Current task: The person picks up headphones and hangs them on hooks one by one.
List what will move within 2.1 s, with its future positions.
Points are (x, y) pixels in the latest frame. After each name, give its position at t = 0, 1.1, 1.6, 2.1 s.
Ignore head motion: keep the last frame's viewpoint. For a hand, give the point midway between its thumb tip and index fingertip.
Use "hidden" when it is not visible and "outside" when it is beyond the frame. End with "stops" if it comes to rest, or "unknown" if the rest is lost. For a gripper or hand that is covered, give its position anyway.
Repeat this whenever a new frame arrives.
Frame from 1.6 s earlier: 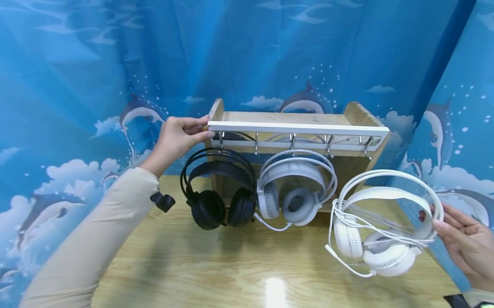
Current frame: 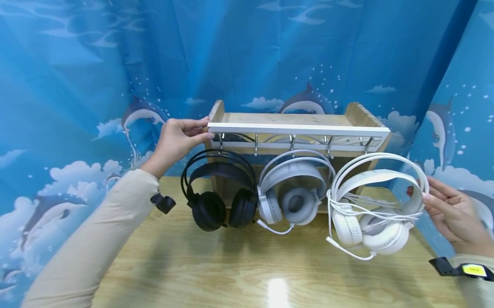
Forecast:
white headphones with wrapped cable: (377, 206) (367, 199) hidden hidden
right hand: (421, 185) (406, 183) unknown

